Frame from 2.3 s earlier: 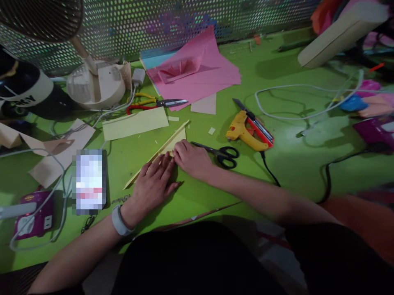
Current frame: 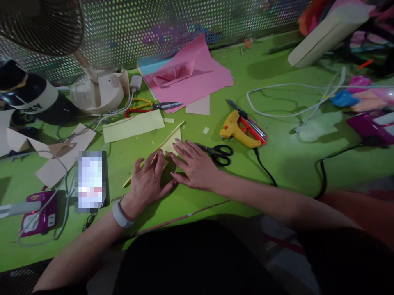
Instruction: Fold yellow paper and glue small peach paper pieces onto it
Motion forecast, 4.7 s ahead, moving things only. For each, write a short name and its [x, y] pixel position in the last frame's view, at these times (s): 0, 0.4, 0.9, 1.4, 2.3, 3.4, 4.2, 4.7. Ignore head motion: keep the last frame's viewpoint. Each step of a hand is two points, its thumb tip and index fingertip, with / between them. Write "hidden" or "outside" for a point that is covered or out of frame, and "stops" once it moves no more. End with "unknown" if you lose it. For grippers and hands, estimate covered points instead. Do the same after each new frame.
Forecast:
folded yellow origami paper: [162, 151] [162, 152] [164, 155] [159, 161] stops
left hand: [176, 180]/[165, 152] [175, 179]/[167, 153] [175, 176]/[168, 148] [154, 179]/[153, 168] [161, 157]/[160, 155] [164, 157]/[160, 158] [160, 161]/[149, 161] [157, 159]/[151, 162]
right hand: [171, 176]/[169, 153] [169, 173]/[168, 150] [173, 163]/[175, 160] [162, 168]/[171, 162] [169, 154]/[172, 155] [168, 157]/[175, 157] [170, 158]/[176, 157] [179, 155]/[173, 154]

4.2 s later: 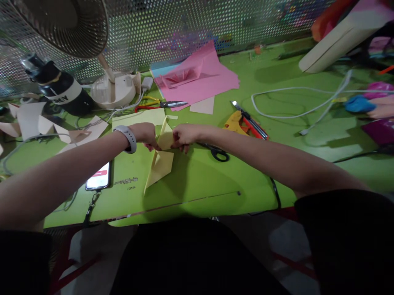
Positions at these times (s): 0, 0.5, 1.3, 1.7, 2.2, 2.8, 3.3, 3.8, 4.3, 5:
left hand: [161, 152]/[151, 149] [158, 148]/[152, 151] [155, 157]/[159, 151] [162, 164]/[160, 161] [166, 166]/[163, 159] [168, 170]/[166, 160] [166, 169]/[166, 161] stops
right hand: [171, 150]/[176, 149] [179, 148]/[174, 147] [170, 159]/[176, 152] [171, 159]/[176, 154] [172, 155]/[170, 147] [174, 157]/[170, 157] [176, 160]/[170, 160] [178, 158]/[169, 159] [176, 156]/[171, 156] [175, 157]/[171, 157]

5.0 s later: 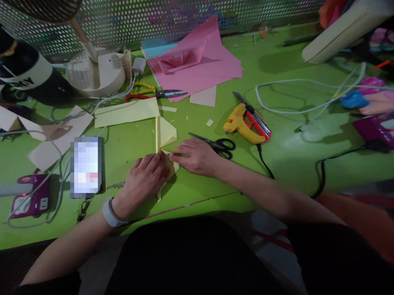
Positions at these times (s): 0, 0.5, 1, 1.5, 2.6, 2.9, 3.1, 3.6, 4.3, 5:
left hand: [164, 170]/[164, 161] [164, 171]/[163, 161] [165, 169]/[164, 160] [164, 169]/[165, 159] [173, 172]/[168, 151] [173, 172]/[168, 151] [173, 172]/[167, 152] [173, 171]/[166, 153] [166, 153]/[152, 156] [162, 152]/[150, 152]
right hand: [175, 157]/[170, 157] [174, 154]/[172, 153] [177, 157]/[172, 158] [177, 156]/[173, 157] [180, 169]/[172, 158] [177, 171]/[170, 154] [178, 170]/[170, 153] [172, 156]/[179, 162] [171, 154]/[176, 160] [175, 156]/[183, 162]

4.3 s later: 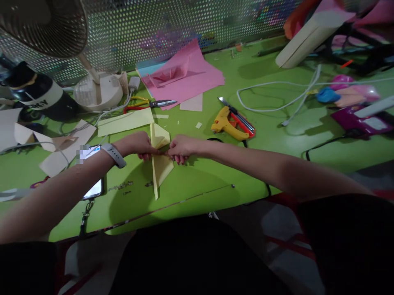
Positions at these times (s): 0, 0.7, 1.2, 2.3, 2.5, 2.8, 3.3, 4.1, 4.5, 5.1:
folded yellow origami paper: [160, 154] [160, 154] [160, 154] [162, 152] [162, 153] [155, 151] [153, 159] [151, 159] [155, 157] [157, 161]
left hand: [161, 154]/[148, 157] [158, 154]/[147, 155] [156, 153]/[147, 153] [157, 140]/[149, 145] [160, 154]/[149, 153] [145, 159]/[146, 157] [144, 163]/[144, 163] [153, 163]/[149, 165] [152, 159]/[147, 161] [172, 185]/[162, 149]
right hand: [166, 156]/[171, 160] [170, 157]/[177, 162] [170, 158]/[178, 162] [174, 158]/[176, 162] [166, 138]/[167, 142] [158, 140]/[152, 140] [159, 147]/[161, 146] [160, 148]/[160, 147] [163, 150]/[165, 151] [164, 156]/[161, 153]

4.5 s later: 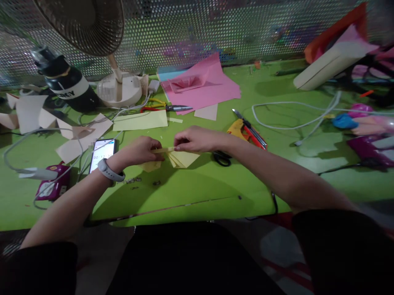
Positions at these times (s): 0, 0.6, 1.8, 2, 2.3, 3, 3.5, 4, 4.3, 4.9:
folded yellow origami paper: [167, 157] [168, 161] [168, 160] [169, 159] [169, 160] [163, 154] [158, 155] [161, 155] [164, 154] [164, 154]
left hand: [164, 158]/[158, 159] [179, 186]/[175, 150] [174, 199]/[173, 157] [175, 198]/[176, 159] [175, 199]/[177, 160] [172, 188]/[170, 168] [167, 179]/[170, 170] [155, 154]/[159, 143] [159, 154]/[161, 151] [164, 167]/[165, 157]
right hand: [176, 151]/[177, 152] [175, 157]/[172, 154] [184, 170]/[175, 172] [186, 173]/[176, 174] [185, 175]/[180, 176] [171, 164]/[173, 159] [186, 159]/[184, 162] [196, 147]/[189, 152] [184, 155]/[180, 150] [171, 156]/[174, 157]

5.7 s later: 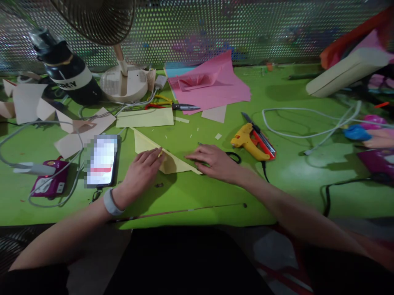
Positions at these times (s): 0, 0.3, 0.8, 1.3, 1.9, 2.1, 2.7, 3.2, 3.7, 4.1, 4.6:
left hand: [156, 164]/[165, 155] [158, 172]/[171, 162] [163, 179]/[171, 173] [163, 178]/[171, 173] [161, 183]/[172, 174] [168, 196]/[179, 189] [172, 195]/[179, 185] [172, 194]/[179, 183] [172, 201]/[179, 195] [177, 195]/[180, 180] [178, 196]/[179, 176]
right hand: [193, 162]/[183, 159] [187, 173]/[178, 178] [175, 173]/[175, 170] [172, 168]/[173, 158] [173, 169]/[174, 162] [172, 168]/[174, 161] [171, 166]/[173, 161] [173, 166]/[173, 161] [172, 166]/[174, 161] [173, 165]/[174, 161] [174, 164]/[174, 161]

